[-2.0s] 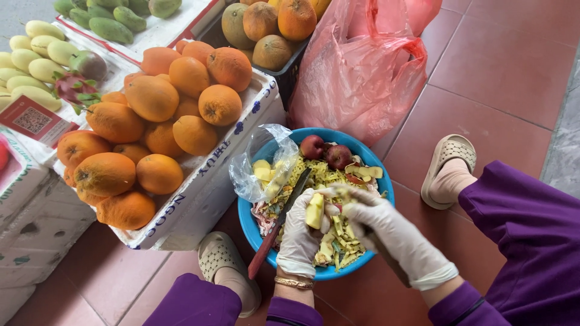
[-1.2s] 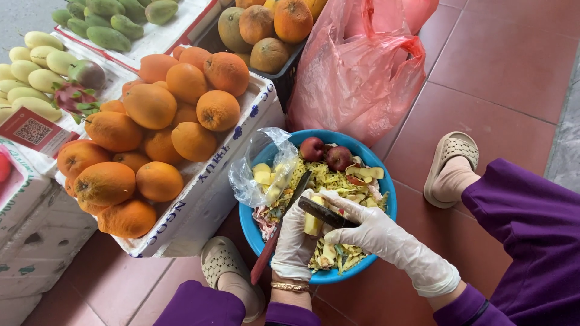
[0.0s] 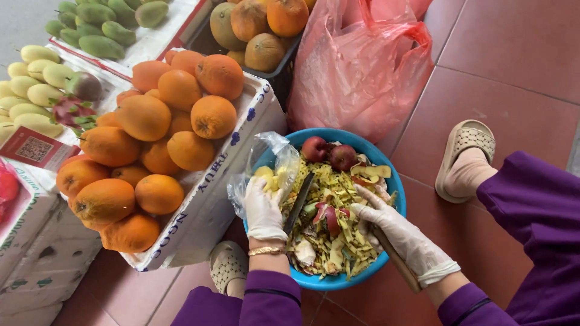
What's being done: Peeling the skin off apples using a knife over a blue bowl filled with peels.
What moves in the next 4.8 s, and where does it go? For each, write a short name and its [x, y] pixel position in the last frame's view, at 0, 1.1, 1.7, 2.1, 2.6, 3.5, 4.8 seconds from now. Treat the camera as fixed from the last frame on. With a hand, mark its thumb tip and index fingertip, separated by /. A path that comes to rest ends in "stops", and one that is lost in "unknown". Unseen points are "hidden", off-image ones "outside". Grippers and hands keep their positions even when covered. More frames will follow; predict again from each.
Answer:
peeling knife with brown handle: [381, 237] hidden [437, 313] [376, 309] [351, 265] [360, 250] [381, 255]
red apple: [343, 158] hidden [329, 202] [336, 238] [329, 235] [337, 227] [324, 229]
left hand: [264, 173]/[254, 171] [195, 154]/[197, 141] [318, 242]/[333, 207] [316, 268]/[346, 252] [313, 243]/[331, 240] [322, 226]/[343, 219] [303, 241]/[314, 214]
right hand: [356, 205]/[359, 187] [356, 182]/[348, 165] [407, 287]/[382, 212] outside/[356, 269] [347, 283]/[344, 249] [352, 267]/[351, 217] [368, 231]/[358, 208]

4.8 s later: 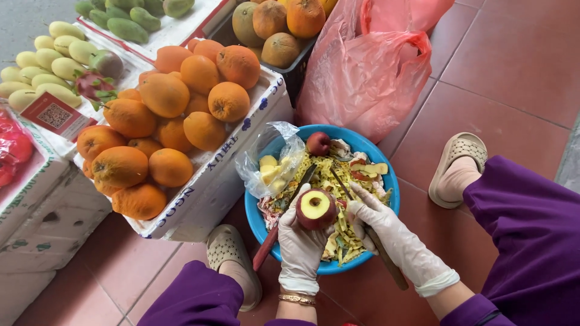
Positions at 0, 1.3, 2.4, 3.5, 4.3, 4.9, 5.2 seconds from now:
peeling knife with brown handle: [367, 228] [335, 229] [352, 238] [332, 222] [344, 223] stops
red apple: [315, 210] [308, 222] [312, 208] [312, 206] [313, 207] [317, 216] [317, 221]
left hand: [294, 208]/[307, 186] [289, 205]/[305, 203] [291, 201]/[310, 191] [295, 198]/[313, 191] [289, 197]/[314, 193] [298, 192]/[315, 198] [301, 192]/[319, 204]
right hand: [357, 203]/[350, 185] [332, 244]/[321, 205] [334, 227]/[335, 194] [326, 234]/[322, 206] [336, 233]/[335, 188] [330, 223]/[329, 199] [335, 229]/[331, 203]

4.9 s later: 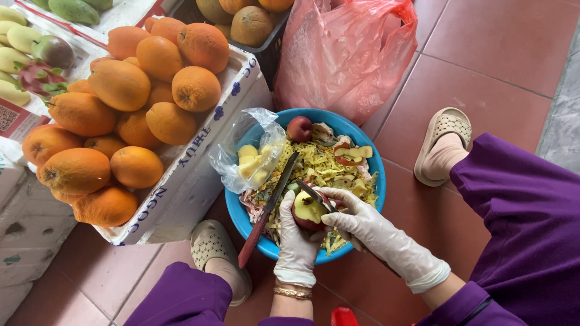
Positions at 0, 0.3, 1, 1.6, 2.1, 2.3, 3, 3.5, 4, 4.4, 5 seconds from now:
red apple: [310, 211] [310, 216] [310, 207] [307, 220] [308, 206] [307, 212] [306, 224] [310, 213] [306, 225] [305, 229] [309, 213]
left hand: [288, 186]/[307, 191] [291, 186]/[311, 198] [289, 196]/[310, 188] [291, 198]/[314, 198] [293, 199]/[309, 191] [292, 200]/[310, 190] [291, 204]/[308, 196] [298, 205]/[311, 196] [294, 212]/[307, 195] [290, 221]/[306, 197] [310, 219]/[315, 192]
right hand: [324, 218]/[321, 192] [329, 224]/[324, 196] [328, 224]/[324, 193] [330, 229]/[321, 207] [326, 235]/[324, 195] [328, 231]/[324, 203] [332, 227]/[314, 202] [326, 234]/[325, 196] [329, 230]/[319, 205] [332, 234]/[315, 209] [328, 231]/[326, 204]

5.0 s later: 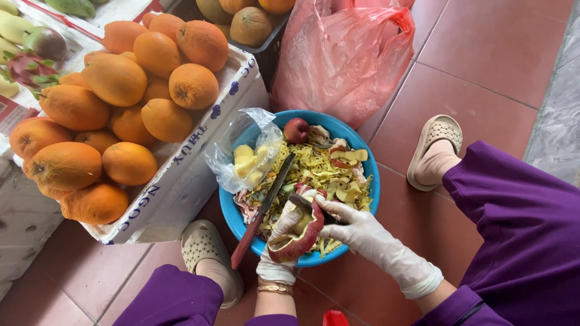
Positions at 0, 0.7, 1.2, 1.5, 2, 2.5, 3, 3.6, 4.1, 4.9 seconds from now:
peeling knife with brown handle: [330, 218] [333, 230] [326, 224] [329, 219] [326, 232] [329, 223] [332, 215] [333, 215] [332, 211] [339, 202]
red apple: [304, 216] [301, 226] [304, 211] [302, 216] [290, 220] [300, 213] [309, 206] [307, 214] [308, 198] [312, 196]
left hand: [305, 221]/[311, 195] [286, 229]/[310, 199] [294, 213]/[303, 194] [297, 217]/[308, 191] [265, 223]/[285, 193] [107, 239]/[124, 196] [306, 214]/[314, 189] [301, 222]/[309, 185] [311, 213]/[312, 184] [314, 213]/[310, 176]
right hand: [323, 234]/[321, 207] [327, 235]/[307, 203] [317, 243]/[320, 194] [323, 229]/[317, 202] [324, 226]/[310, 207] unknown

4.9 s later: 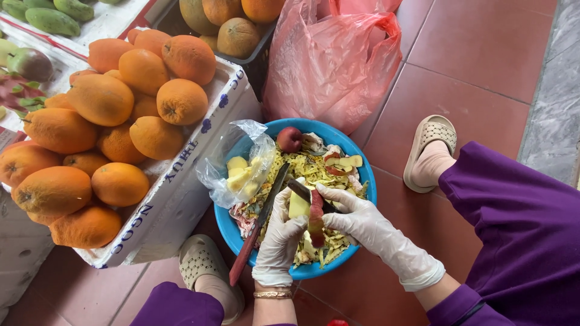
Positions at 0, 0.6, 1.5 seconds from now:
peeling knife with brown handle: [330, 208] [336, 221] [329, 214]
left hand: [304, 223]/[298, 184] [298, 238]/[296, 190] [298, 225]/[294, 191]

